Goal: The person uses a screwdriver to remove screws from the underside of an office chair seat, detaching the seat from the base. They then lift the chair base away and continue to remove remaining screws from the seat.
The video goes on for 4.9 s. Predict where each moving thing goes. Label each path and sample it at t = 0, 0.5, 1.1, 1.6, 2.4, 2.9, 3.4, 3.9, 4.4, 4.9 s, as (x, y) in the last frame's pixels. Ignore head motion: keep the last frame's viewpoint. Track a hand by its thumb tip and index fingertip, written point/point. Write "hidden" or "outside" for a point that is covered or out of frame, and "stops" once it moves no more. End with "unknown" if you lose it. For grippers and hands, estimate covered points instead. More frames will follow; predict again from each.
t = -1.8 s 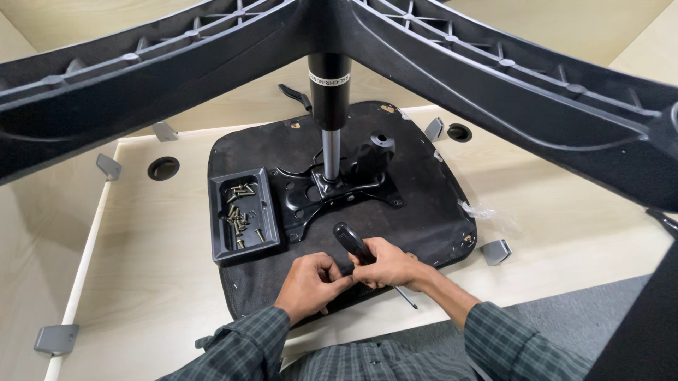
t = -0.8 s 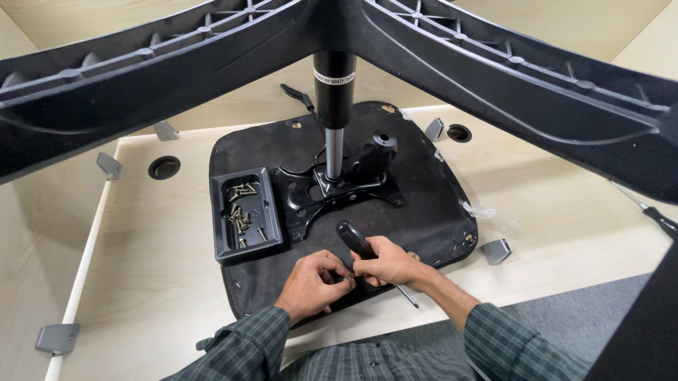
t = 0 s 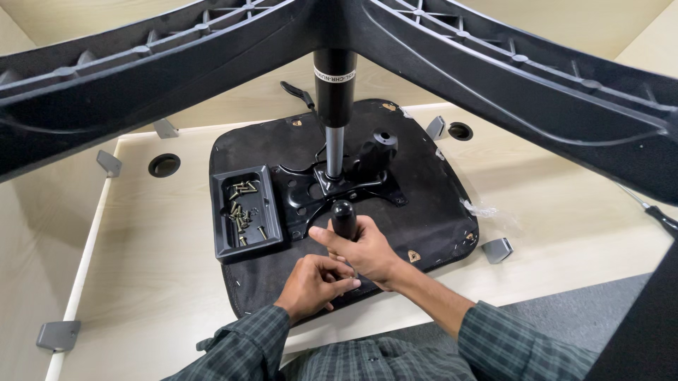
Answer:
black-handled screwdriver: (345, 235) (344, 234) (370, 238) (348, 238) (347, 240) (341, 239) (351, 243) (383, 216) (365, 255) (370, 253)
right hand: (316, 232)/(342, 251) (314, 238)/(341, 253) (336, 226)/(361, 253) (320, 244)/(341, 252) (344, 259)/(339, 241) (343, 260)/(340, 233) (336, 256)/(340, 235) (367, 213)/(365, 200) (347, 278)/(355, 265) (350, 281)/(355, 260)

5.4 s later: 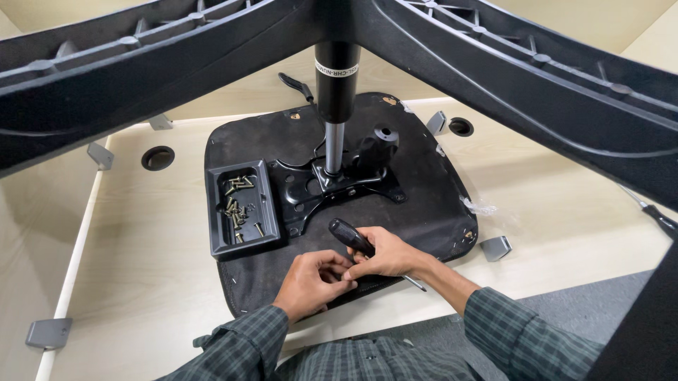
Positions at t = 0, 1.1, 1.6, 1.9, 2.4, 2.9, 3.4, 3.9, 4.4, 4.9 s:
black-handled screwdriver: (368, 250) (366, 250) (366, 248) (365, 249) (364, 249) (366, 248) (366, 248) (366, 249) (360, 219) (363, 222)
right hand: (347, 279)/(353, 257) (347, 278)/(351, 257) (349, 278)/(351, 256) (349, 280)/(350, 256) (350, 278)/(350, 256) (351, 277)/(350, 254) (347, 273)/(350, 254) (347, 275)/(352, 256) (336, 228)/(350, 227) (342, 205)/(363, 234)

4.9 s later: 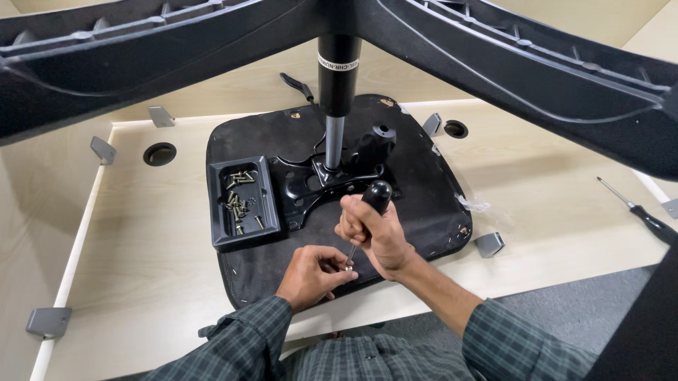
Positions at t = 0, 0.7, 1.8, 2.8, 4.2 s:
black-handled screwdriver: (367, 217) (366, 237) (360, 236) (372, 235) (342, 226)
right hand: (347, 200)/(366, 229) (338, 230)/(361, 253) (332, 245)/(351, 251) (353, 245)/(363, 221) (345, 243)/(344, 213)

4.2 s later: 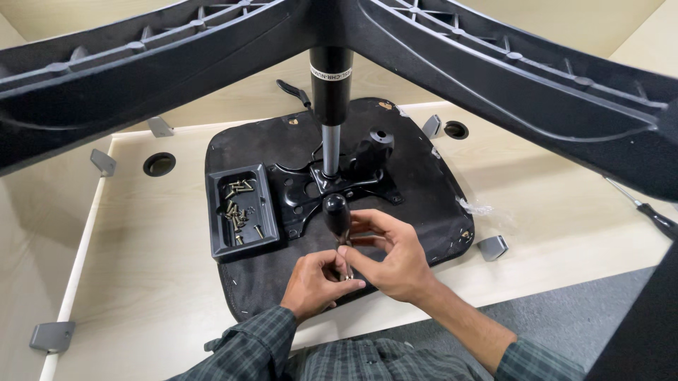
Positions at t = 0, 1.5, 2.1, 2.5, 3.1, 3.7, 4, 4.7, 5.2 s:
black-handled screwdriver: (341, 233) (348, 236) (368, 237) (367, 247) stops
brass-coloured screw: (349, 277) (347, 279) (347, 279) (346, 265) (338, 262) (341, 261) (342, 260) (340, 259) (335, 252)
left hand: (359, 284)/(341, 282) (359, 286)/(340, 282) (360, 285)/(341, 282) (351, 269)/(347, 266) (336, 248)/(330, 252) (344, 255)/(332, 255) (342, 253)/(333, 254) (340, 250)/(328, 256) (330, 246)/(333, 242)
right hand: (345, 251)/(343, 220) (334, 250)/(339, 234) (342, 246)/(354, 241) (339, 255)/(353, 258) (339, 271)/(351, 259) (342, 268)/(350, 258) (341, 267)/(347, 257) (338, 266)/(349, 255) (338, 256)/(346, 253)

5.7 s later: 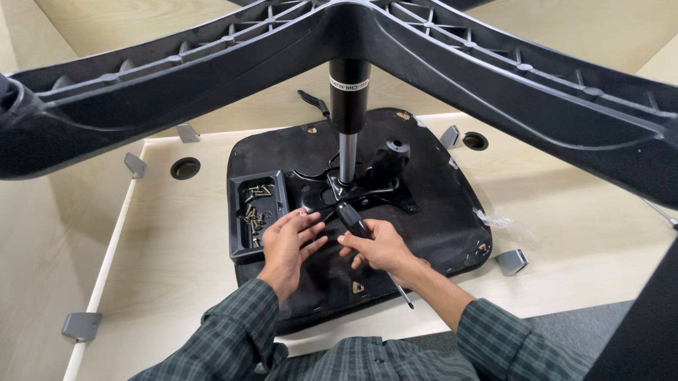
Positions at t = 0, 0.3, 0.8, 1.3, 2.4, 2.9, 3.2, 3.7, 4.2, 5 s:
black-handled screwdriver: (366, 236) (348, 228) (368, 237) (358, 237) (245, 236) (205, 254) (220, 252) (278, 242) (349, 241) (413, 210)
black plastic tray of screws: (257, 212) (257, 212) (257, 212) (260, 212) (172, 231) (141, 250) (157, 249) (158, 240) (180, 243) (180, 243)
left hand: (302, 215)/(306, 210) (259, 204)/(269, 201) (321, 243)/(327, 242) (269, 231)/(295, 253) (193, 255)/(194, 251) (152, 275)/(147, 273) (146, 277)/(139, 271) (165, 255)/(132, 251) (281, 252)/(279, 243) (337, 237)/(323, 216)
right hand: (342, 238)/(347, 239) (327, 232)/(331, 235) (346, 242)/(357, 246) (331, 240)/(345, 246) (220, 250)/(237, 240) (180, 269)/(197, 262) (193, 260)/(209, 253) (258, 246)/(266, 247) (330, 243)/(334, 240) (393, 207)/(405, 208)

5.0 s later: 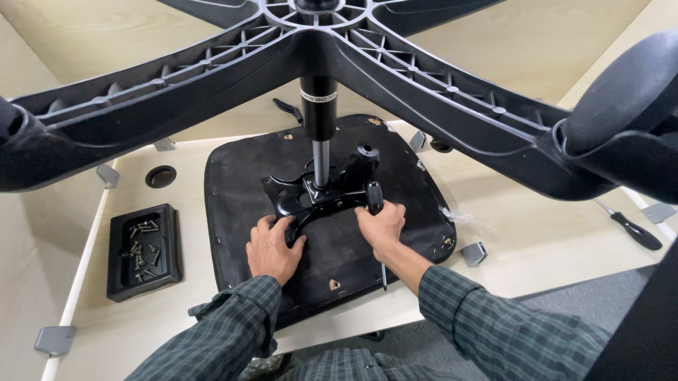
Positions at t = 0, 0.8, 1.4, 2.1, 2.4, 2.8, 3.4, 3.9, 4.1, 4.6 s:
black-handled screwdriver: (376, 212) (372, 187) (357, 172) (380, 145) (419, 141) (510, 136) (598, 134) (630, 144) stops
black five-star chair base with gas lift and mounting plate: (319, 96) (313, 94) (313, 85) (347, 94) (391, 85) (479, 78) (560, 82) (587, 98) (588, 103) (588, 108)
left hand: (303, 239)/(290, 219) (295, 236)/(283, 216) (301, 237)/(289, 222) (357, 161)/(341, 145) (391, 159)/(376, 145) (474, 154)/(459, 138) (544, 151)/(530, 131) (564, 160)/(555, 137) (566, 167)/(557, 141) (562, 165)/(551, 135)
right hand: (357, 209)/(370, 210) (346, 185)/(371, 178) (286, 125)/(314, 85) (331, 105)/(341, 108) (377, 93)/(386, 92) (479, 91)/(487, 86) (565, 91)/(567, 86) (593, 102)/(589, 105) (591, 110)/(590, 111) (590, 110)/(590, 115)

